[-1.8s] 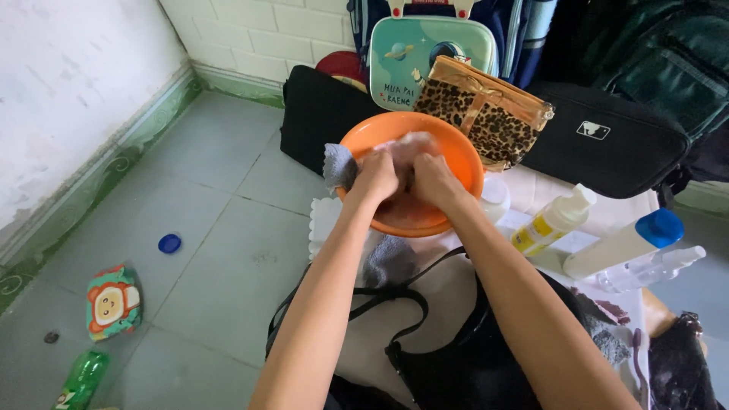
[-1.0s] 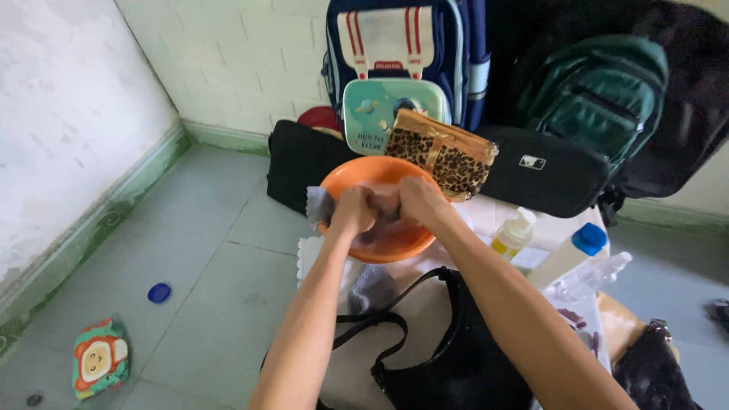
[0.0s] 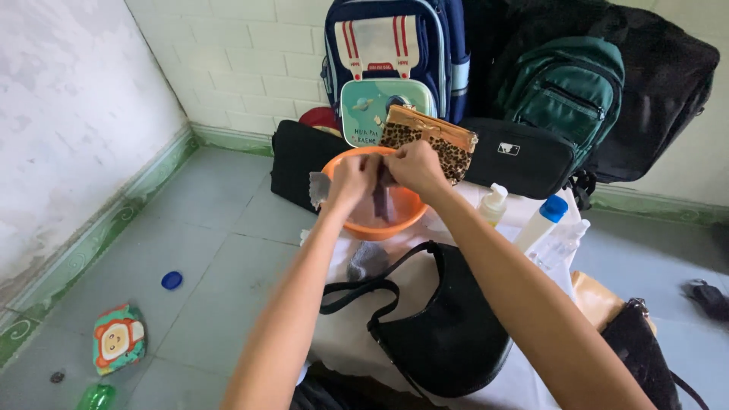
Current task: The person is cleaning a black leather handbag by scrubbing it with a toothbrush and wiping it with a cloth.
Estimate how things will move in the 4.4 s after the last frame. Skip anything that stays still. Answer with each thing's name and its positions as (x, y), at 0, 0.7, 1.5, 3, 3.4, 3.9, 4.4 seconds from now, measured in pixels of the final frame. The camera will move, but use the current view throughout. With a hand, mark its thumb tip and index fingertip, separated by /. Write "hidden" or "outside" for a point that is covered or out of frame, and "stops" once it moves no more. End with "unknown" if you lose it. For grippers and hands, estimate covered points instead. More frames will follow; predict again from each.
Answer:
pink-purple cloth: (382, 188) (371, 193) (362, 170) (382, 181) (381, 166) (379, 152) (377, 153)
left hand: (372, 158)/(373, 176) (364, 175)/(364, 182) (354, 162)/(347, 152) (377, 186)/(368, 195) (387, 165)/(372, 188) (387, 158)/(369, 175) (363, 146)/(365, 149)
right hand: (393, 161)/(391, 171) (382, 180)/(385, 174) (367, 186)/(370, 175) (384, 176)/(391, 172) (380, 168)/(384, 161) (374, 140)/(387, 138) (386, 160)/(384, 160)

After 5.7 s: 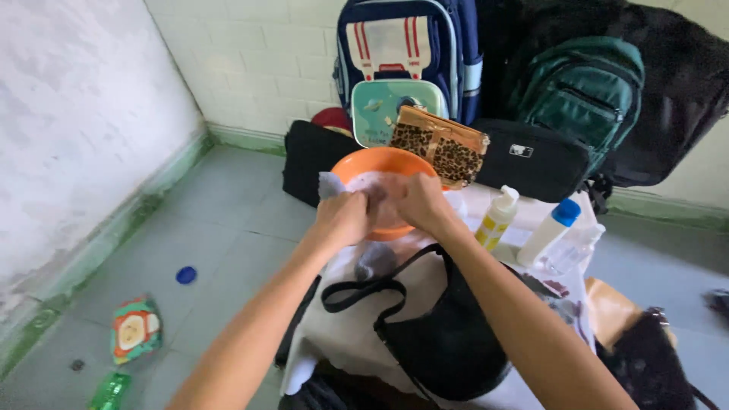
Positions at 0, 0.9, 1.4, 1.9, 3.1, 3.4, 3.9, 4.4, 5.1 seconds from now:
pink-purple cloth: (377, 203) (353, 247) (311, 291) (329, 297) (326, 299) (332, 316) stops
black leather handbag: (456, 333) (456, 333) (463, 323) (459, 332) (459, 332) (468, 330) (475, 343) (464, 341) (492, 355)
left hand: (376, 211)/(364, 213) (351, 273)/(349, 284) (323, 309)/(317, 309) (318, 316)/(326, 302) (334, 314)/(318, 283) (464, 407)/(443, 317) outside/(441, 319) outside/(431, 335) (517, 277)/(500, 236)
right hand: (395, 203)/(396, 189) (369, 259)/(360, 261) (351, 342)/(354, 346) (334, 306)/(330, 306) (440, 361)/(429, 348) outside/(497, 403) outside outside outside

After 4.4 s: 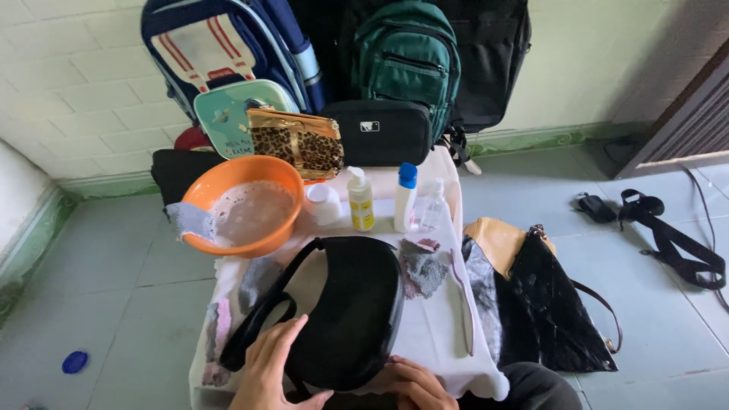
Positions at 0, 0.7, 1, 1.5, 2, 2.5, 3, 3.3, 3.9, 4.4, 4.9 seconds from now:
black leather handbag: (347, 312) (357, 319) (357, 319) (357, 319) (357, 319) (354, 311) (350, 314) (355, 327) (322, 303) (357, 331) (344, 327)
pump bottle with yellow label: (360, 200) (360, 200) (367, 196) (367, 208) (438, 295) (455, 330) (452, 343) (477, 332) (486, 351) (394, 191) (365, 187)
left hand: (328, 392)/(304, 321) (359, 240)/(335, 206) (383, 202)/(358, 185) (385, 210)/(365, 201) (406, 327)/(385, 271) (357, 391)/(313, 307) (351, 400)/(311, 305) (323, 345)/(303, 324) (247, 306)/(268, 318) (306, 332)/(299, 339) (294, 329)/(286, 339)
right hand: (398, 386)/(387, 396) (416, 384)/(390, 392) (407, 374)/(392, 379) (418, 387)/(404, 387) (422, 335)/(443, 271) (441, 332)/(465, 287) (435, 336)/(457, 298) (458, 328)/(489, 288) (467, 355)/(524, 285) (371, 201)/(405, 162) (341, 197)/(365, 161)

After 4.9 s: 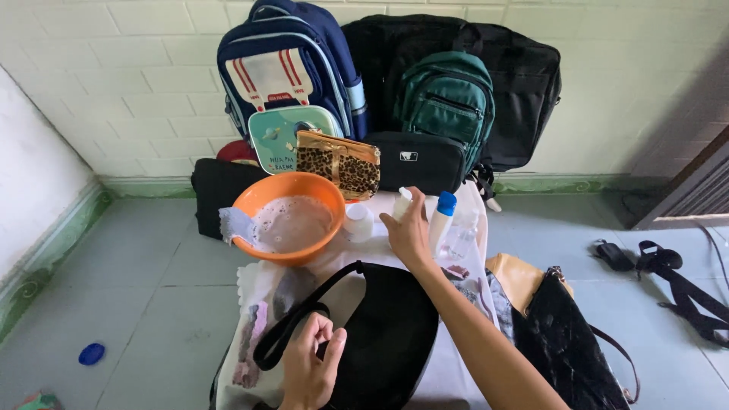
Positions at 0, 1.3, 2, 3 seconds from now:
black leather handbag: (385, 338) (382, 326) (356, 304) (352, 319)
pump bottle with yellow label: (402, 213) (395, 212) (455, 296) (414, 321)
left hand: (342, 335)/(332, 344) (332, 329)/(321, 342) (298, 293)/(314, 305) (305, 307)/(323, 318)
right hand: (384, 219)/(410, 190) (383, 225)/(409, 179) (441, 303)/(452, 239) (387, 330)/(372, 279)

